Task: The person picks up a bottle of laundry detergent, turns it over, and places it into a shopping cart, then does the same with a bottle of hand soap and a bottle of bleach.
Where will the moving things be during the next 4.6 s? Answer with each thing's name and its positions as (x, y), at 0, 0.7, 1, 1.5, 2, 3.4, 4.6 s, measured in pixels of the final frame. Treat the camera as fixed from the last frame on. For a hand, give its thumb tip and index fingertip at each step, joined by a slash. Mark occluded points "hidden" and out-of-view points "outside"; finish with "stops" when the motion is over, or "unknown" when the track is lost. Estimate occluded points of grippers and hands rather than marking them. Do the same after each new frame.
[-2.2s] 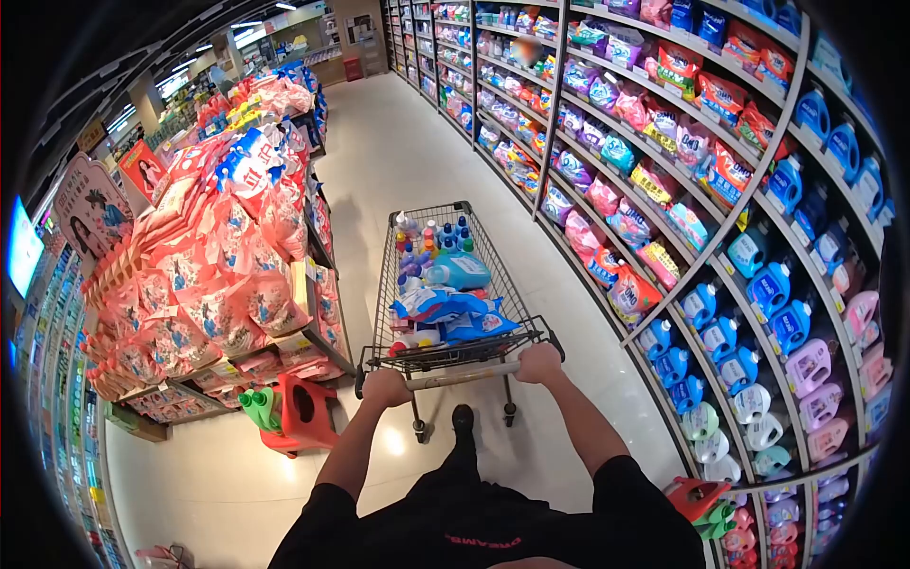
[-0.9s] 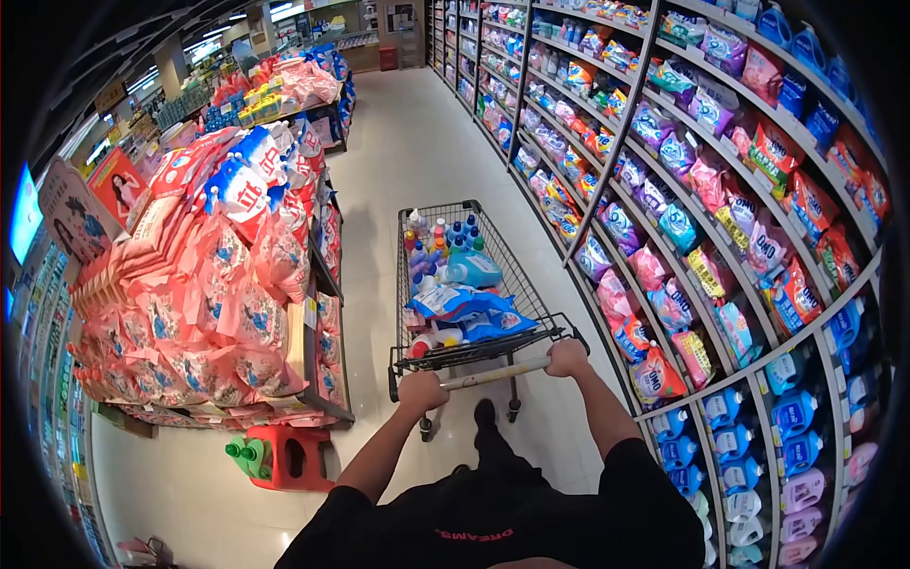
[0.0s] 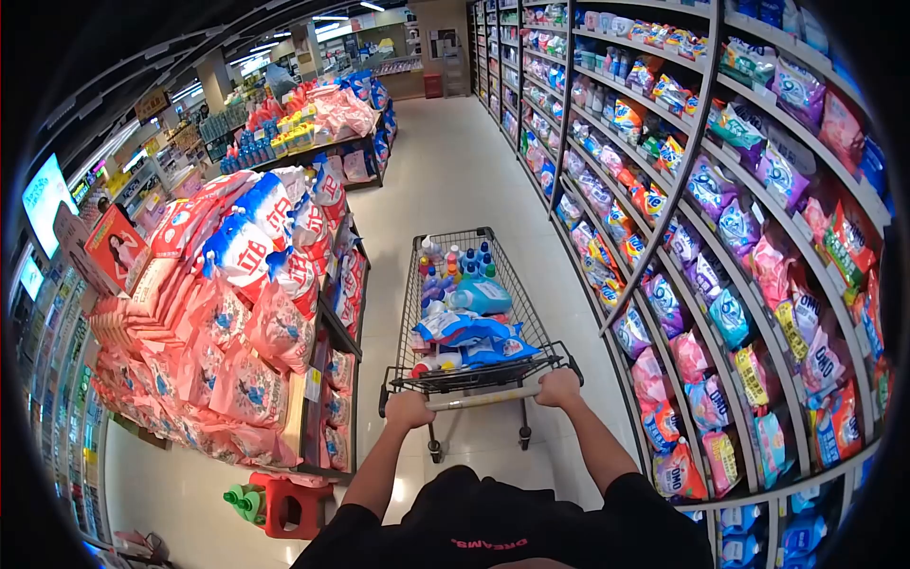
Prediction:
wire shopping cart: (466, 312) (460, 245) (457, 220) (454, 190) (454, 168) (451, 125) (447, 108)
left hand: (428, 415)/(424, 409) (426, 327)/(423, 326) (429, 295)/(424, 295) (431, 248)/(427, 251) (433, 214)/(430, 217) (432, 153)/(430, 157) (434, 127)/(431, 130)
right hand: (544, 397)/(544, 390) (525, 314)/(527, 312) (520, 283)/(522, 282) (512, 242)/(515, 241) (504, 209)/(506, 208) (483, 150)/(486, 150) (476, 125)/(477, 125)

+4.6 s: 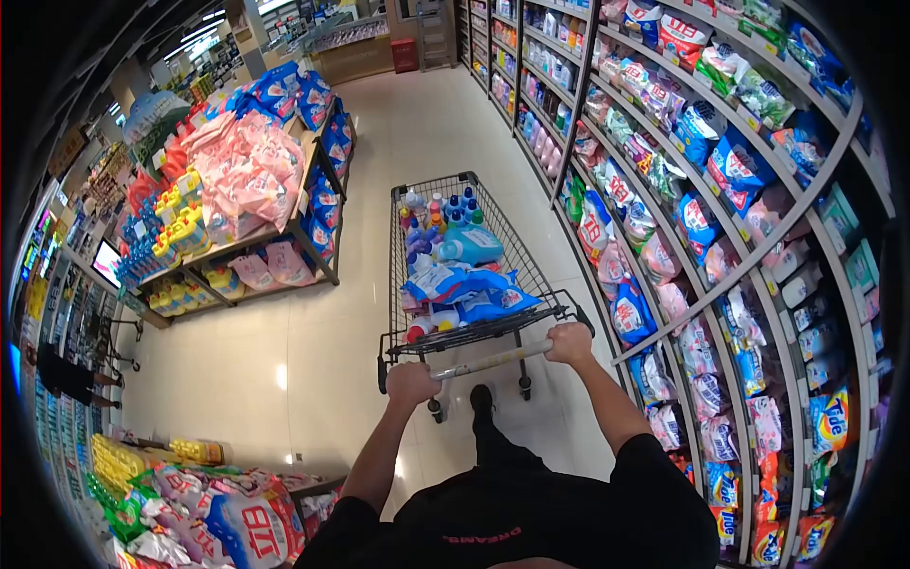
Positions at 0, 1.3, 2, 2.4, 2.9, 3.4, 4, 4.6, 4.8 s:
wire shopping cart: (458, 267) (431, 139) (429, 109) (433, 97) (439, 83) (438, 75) (432, 69) (427, 63) (424, 61)
left hand: (433, 382)/(425, 380) (396, 204)/(392, 205) (401, 156)/(399, 159) (407, 137)/(403, 140) (415, 118)/(409, 120) (409, 106)/(404, 108) (404, 95)/(399, 97) (402, 86)/(397, 88) (399, 84)/(394, 85)
right hand: (550, 344)/(553, 343) (486, 191)/(490, 188) (479, 148)/(481, 146) (477, 132)/(480, 131) (476, 114)/(479, 113) (468, 103)/(470, 102) (457, 92)/(460, 92) (451, 83)/(453, 83) (448, 82)/(449, 81)

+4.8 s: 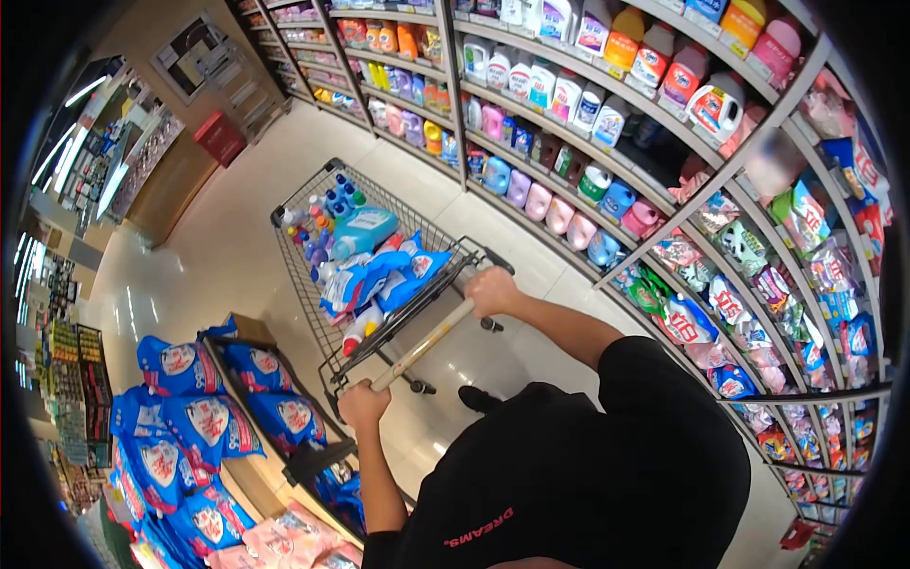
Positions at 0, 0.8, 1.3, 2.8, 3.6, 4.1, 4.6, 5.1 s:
wire shopping cart: (363, 265) (351, 252) (342, 242) (353, 203) (359, 206) (363, 201) (365, 207) (365, 210)
left hand: (382, 386)/(371, 389) (351, 368)/(342, 370) (351, 351)/(339, 352) (362, 265)/(357, 268) (367, 260)/(354, 256) (369, 256)/(355, 248) (374, 257)/(365, 261) (374, 256)/(365, 262)
right hand: (480, 304)/(478, 299) (447, 295)/(449, 286) (439, 276)/(439, 267) (439, 218)/(436, 206) (599, 132)/(622, 132) (616, 100)/(633, 101) (625, 106)/(644, 106) (614, 118)/(631, 123)

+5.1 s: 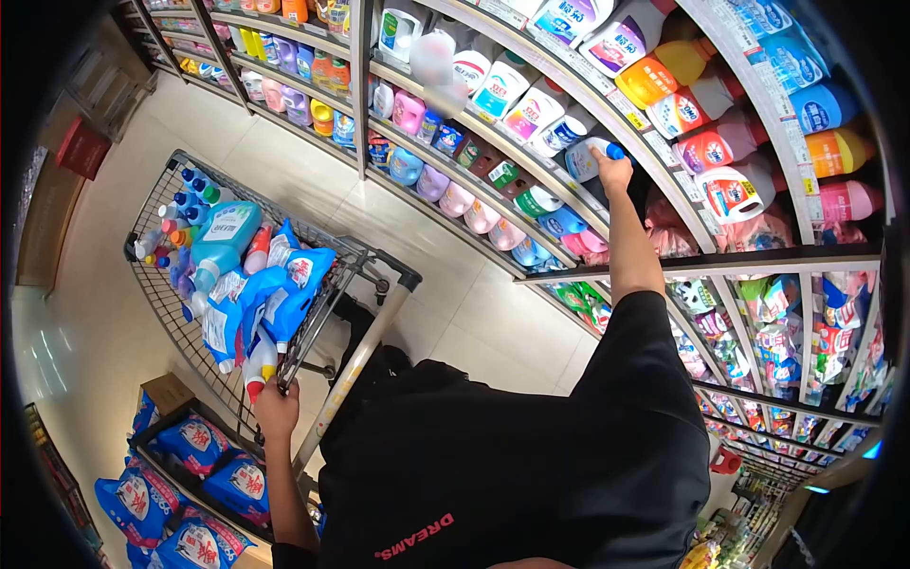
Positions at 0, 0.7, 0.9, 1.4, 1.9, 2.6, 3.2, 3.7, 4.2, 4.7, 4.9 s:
wire shopping cart: (247, 273) (243, 279) (244, 281) (236, 288) stops
white detergent bottle with blue cap: (587, 158) (595, 166) (612, 176) (405, 272) (301, 358) (254, 353) (254, 363) (249, 368) (245, 362) stops
left hand: (292, 381)/(281, 386) (296, 384)/(282, 383) (297, 386)/(282, 383) (303, 398)/(280, 390) (342, 417)/(277, 411) (310, 409)/(247, 416) (310, 417)/(251, 423) (305, 419)/(253, 428) (303, 412)/(254, 419) stops
right hand: (589, 149)/(604, 155) (593, 173)/(611, 164) (609, 182)/(626, 174) (465, 236)/(457, 228) (292, 340)/(295, 332) (293, 437)/(273, 351) (292, 432)/(266, 359) stops

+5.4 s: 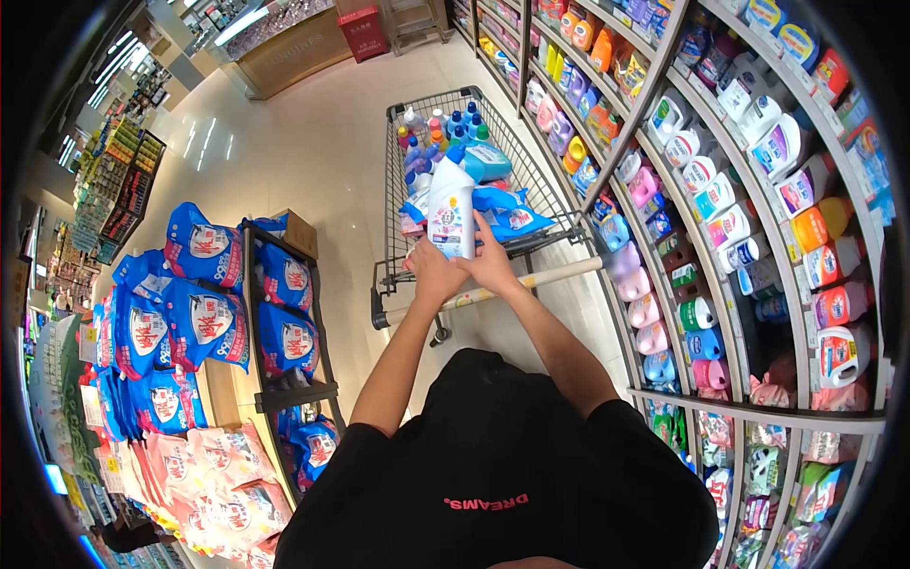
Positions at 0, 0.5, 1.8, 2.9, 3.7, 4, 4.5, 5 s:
white detergent bottle with blue cap: (451, 206) (452, 208) (434, 200) (412, 220) (436, 220) (455, 217) (458, 214) (454, 209)
left hand: (468, 260)/(428, 239) (475, 261)/(428, 233) (444, 251)/(436, 220) (389, 249)/(431, 227) (403, 244)/(448, 232) (419, 241)/(465, 235) (427, 240)/(451, 231) (438, 241)/(452, 231)
right hand: (452, 262)/(477, 212) (457, 264)/(478, 213) (443, 271)/(457, 223) (435, 275)/(449, 251) (440, 271)/(445, 247) (449, 271)/(456, 242) (452, 271)/(463, 232) (455, 265)/(466, 231)

